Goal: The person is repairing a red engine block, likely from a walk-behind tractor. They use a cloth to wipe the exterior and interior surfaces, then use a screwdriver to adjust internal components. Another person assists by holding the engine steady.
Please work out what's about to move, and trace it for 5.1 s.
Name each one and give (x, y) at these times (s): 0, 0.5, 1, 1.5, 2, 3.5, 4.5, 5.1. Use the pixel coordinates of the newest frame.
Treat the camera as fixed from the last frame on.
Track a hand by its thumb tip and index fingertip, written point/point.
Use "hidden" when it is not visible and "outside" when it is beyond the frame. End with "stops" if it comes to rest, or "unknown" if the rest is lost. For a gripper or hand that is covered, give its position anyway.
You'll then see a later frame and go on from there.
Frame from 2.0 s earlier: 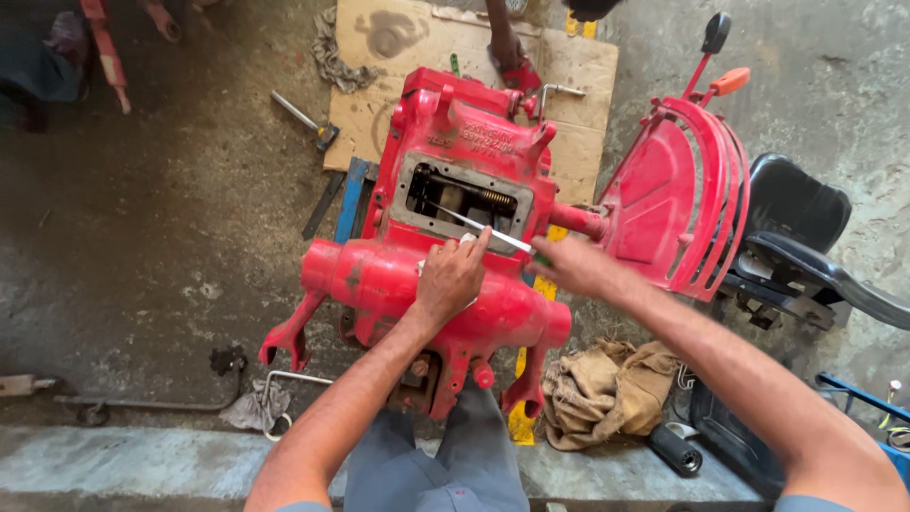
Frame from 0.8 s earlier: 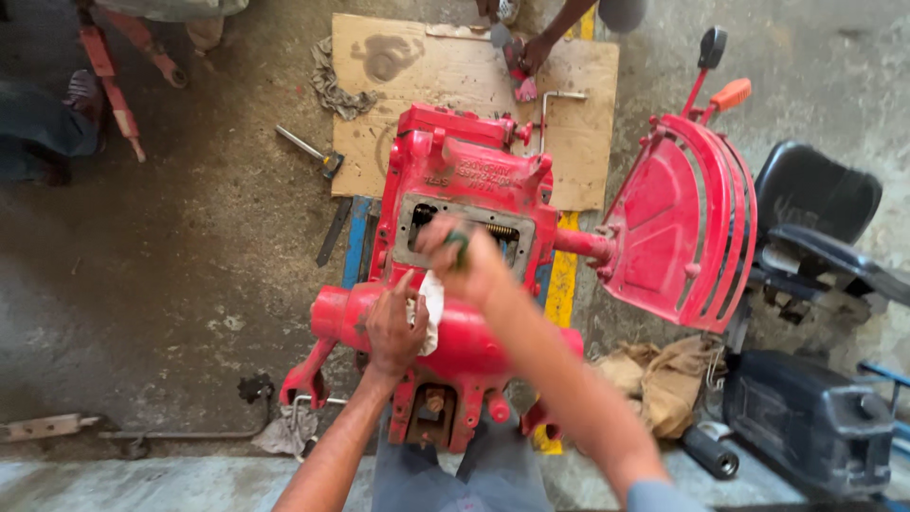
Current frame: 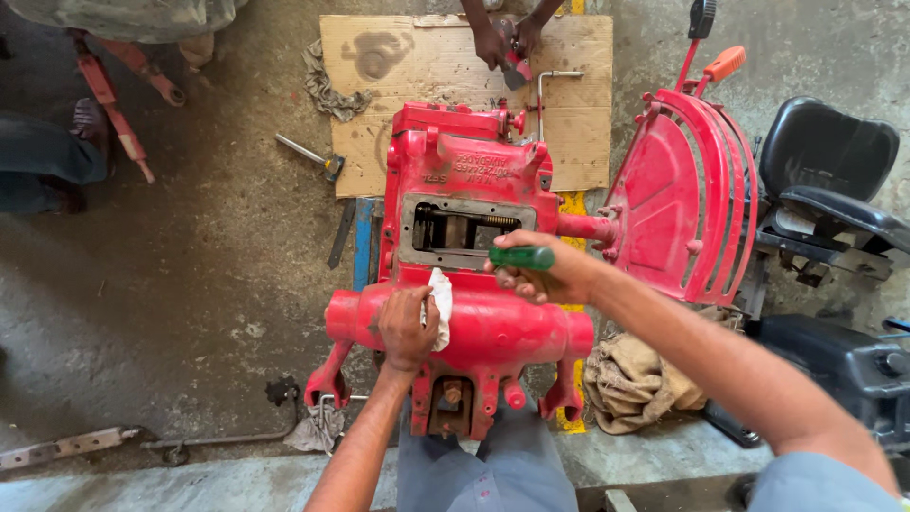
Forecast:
green-handled screwdriver: (495, 255) (550, 282) (530, 321) (553, 363) (635, 394) hidden hidden hidden
white cloth: (438, 309) (440, 306) (448, 301) (442, 291) (498, 326) (274, 477) (114, 135) (255, 219)
left hand: (430, 298)/(429, 289) (432, 298)/(431, 289) (454, 300)/(449, 286) (439, 292)/(446, 278) (500, 324)/(503, 304) (253, 467)/(281, 411) (25, 217)/(112, 203) (231, 237)/(250, 230)
right hand: (499, 241)/(489, 271) (574, 314)/(559, 311) (540, 370)/(538, 347) (577, 436)/(568, 406) (643, 453)/(639, 420) (253, 476)/(236, 462) (116, 117)/(107, 86) (232, 184)/(247, 173)

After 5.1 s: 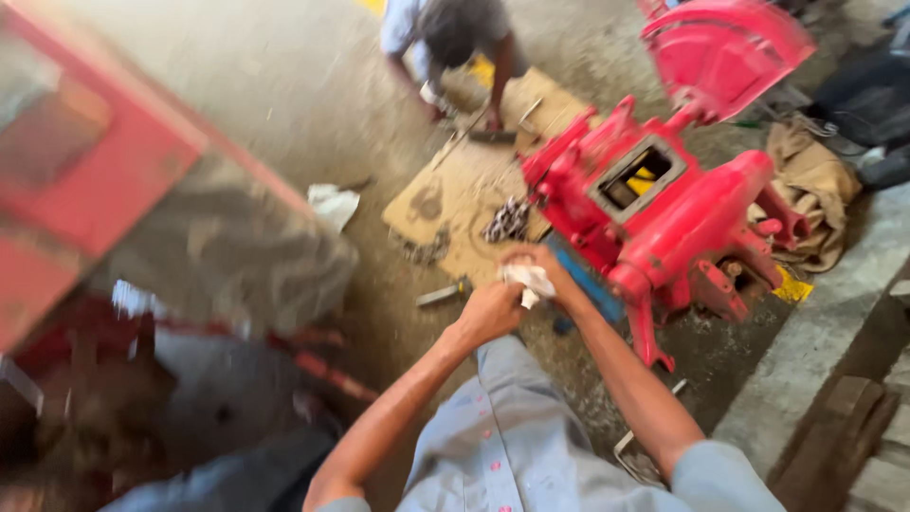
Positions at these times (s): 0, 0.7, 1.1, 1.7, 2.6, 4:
white cloth: (529, 282) (568, 192) (568, 146) (549, 137) (553, 123) (432, 122)
L-shaped socket wrench: (525, 121) (525, 121) (525, 121) (528, 127) (548, 114) (479, 149)
left hand: (528, 304)/(528, 295) (475, 156)/(481, 144) (477, 128)/(481, 130) (533, 137)/(536, 137) (556, 113)/(550, 112) (480, 131)/(470, 134)
right hand: (504, 272)/(499, 266) (575, 170)/(564, 164) (587, 156)/(597, 145) (559, 148)/(574, 139) (559, 138)/(576, 124) (443, 142)/(450, 136)

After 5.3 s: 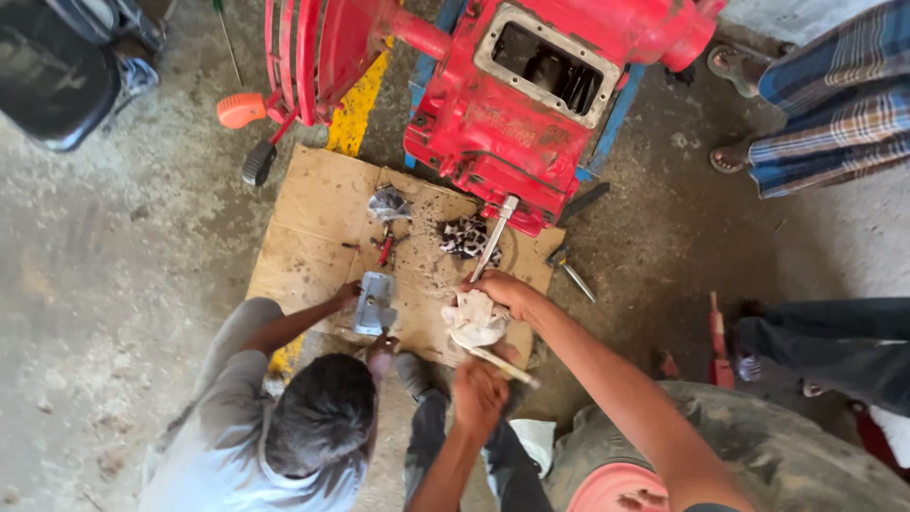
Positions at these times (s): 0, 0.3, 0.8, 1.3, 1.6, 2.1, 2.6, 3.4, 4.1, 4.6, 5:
white cloth: (475, 319) (473, 317) (475, 315) (462, 308) (482, 295) (478, 292) (469, 279) (461, 300) (471, 294) (482, 296) (477, 314)
L-shaped socket wrench: (476, 277) (482, 275) (478, 273) (474, 267) (481, 264) (484, 258) (480, 250) (474, 264) (481, 261) (488, 262) (486, 275)
left hand: (477, 360)/(496, 353) (389, 321)/(403, 301) (465, 345)/(497, 342) (434, 324)/(423, 295) (449, 344)/(483, 345) (420, 325)/(403, 291) (409, 338)/(409, 297) (434, 345)/(425, 298) (407, 331)/(415, 302) (467, 348)/(494, 365) (405, 332)/(385, 290)
right hand: (445, 281)/(442, 283) (453, 272)/(452, 278) (444, 272)/(446, 274) (451, 258)/(449, 263) (461, 254)/(457, 258) (465, 245)/(462, 245) (463, 233)/(459, 236) (456, 250)/(451, 254) (462, 236)/(459, 243) (472, 246)/(467, 256) (462, 262)/(459, 275)

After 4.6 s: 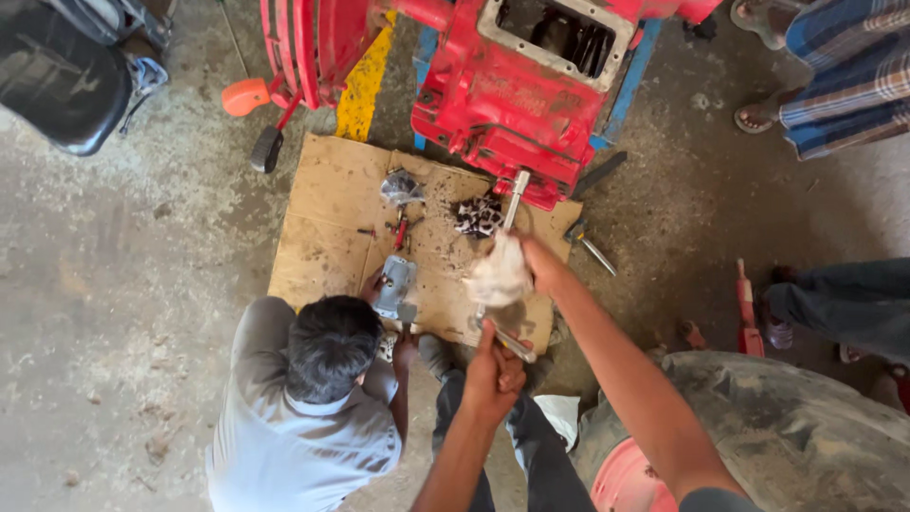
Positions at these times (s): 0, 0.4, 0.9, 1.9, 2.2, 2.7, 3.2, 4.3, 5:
white cloth: (499, 273) (494, 292) (498, 289) (485, 283) (489, 295) (481, 295) (499, 328) (535, 331) (535, 297)
L-shaped socket wrench: (503, 239) (502, 252) (504, 247) (499, 242) (501, 244) (496, 245) (513, 275) (550, 288) (547, 284)
left hand: (486, 326)/(514, 341) (423, 312)/(401, 272) (421, 316)/(425, 292) (419, 275)/(417, 258) (514, 194)/(499, 177) (522, 176)/(513, 189) (524, 178)/(517, 187) (509, 307)/(499, 313) (454, 335)/(454, 333)
right hand: (486, 223)/(481, 234) (476, 239)/(474, 253) (479, 230)/(478, 245) (472, 223)/(471, 235) (486, 225)/(469, 227) (480, 230)/(465, 238) (484, 265)/(477, 277) (527, 278)/(517, 287) (537, 269)/(550, 275)

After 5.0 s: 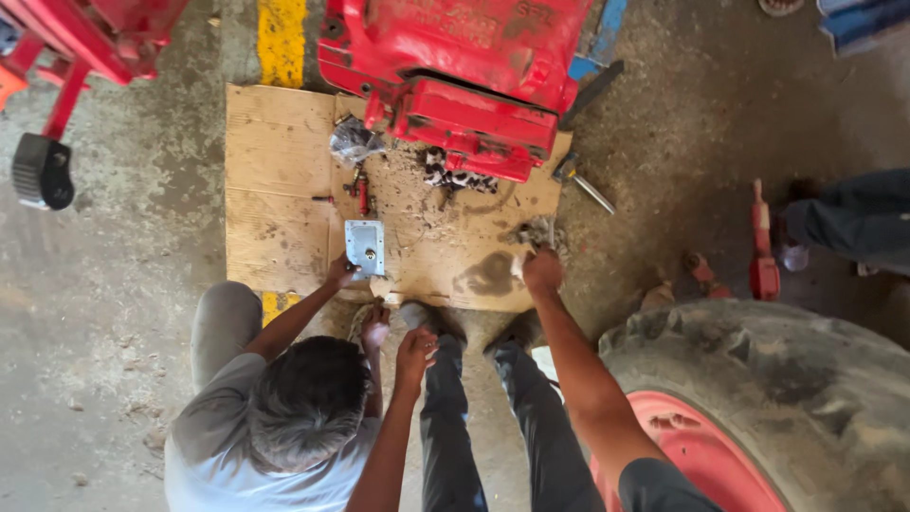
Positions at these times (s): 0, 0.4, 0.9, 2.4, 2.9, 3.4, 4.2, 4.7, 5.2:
white cloth: (520, 266) (442, 314) (393, 199) (397, 137) (397, 156) (397, 156) (387, 161) (382, 219) (331, 200)
L-shaped socket wrench: (533, 252) (507, 240) stops
left hand: (431, 318)/(433, 314) (445, 290)/(457, 280) (368, 160)/(351, 166) (404, 91)/(370, 90) (401, 107)/(380, 98) (400, 115)/(381, 111) (398, 119)/(376, 114) (380, 188)/(367, 180) (320, 195)/(330, 143)
right hand: (520, 233)/(537, 237) (426, 306)/(430, 274) (540, 112)/(524, 121) (567, 94)/(516, 105) (557, 143)/(527, 137) (544, 159)/(527, 146) (539, 168)/(521, 153) (419, 182)/(405, 177) (338, 235)/(355, 185)

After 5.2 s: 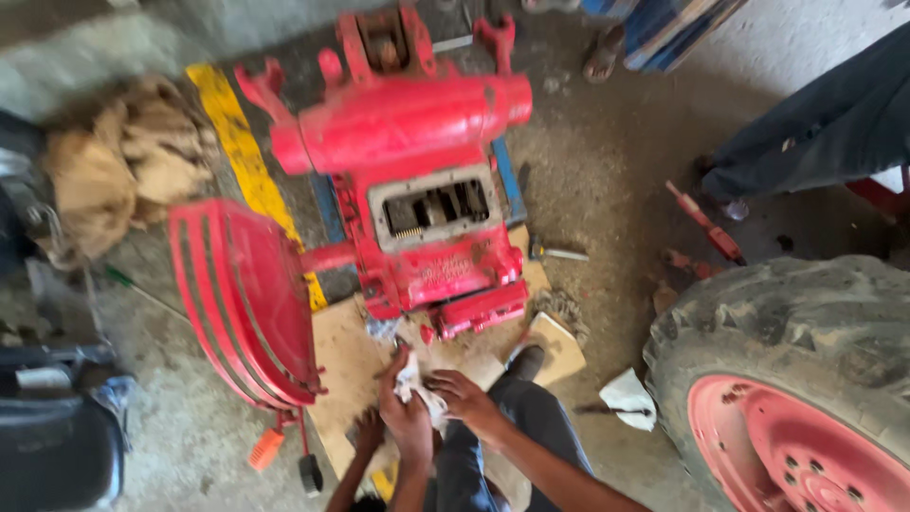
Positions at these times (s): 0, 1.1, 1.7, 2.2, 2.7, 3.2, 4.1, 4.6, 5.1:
white cloth: (421, 388) (672, 88) outside outside outside (385, 49) (436, 117) (405, 113) (456, 104)
left hand: (413, 389)/(404, 356) (672, 88)/(665, 89) outside outside outside (380, 49)/(362, 49) (451, 138)/(449, 151) (471, 163)/(466, 177) (431, 121)/(438, 142)
right hand: (437, 407)/(427, 369) (723, 108)/(695, 96) outside outside outside outside (405, 162)/(419, 182) (377, 145)/(392, 143) (397, 185)/(407, 190)

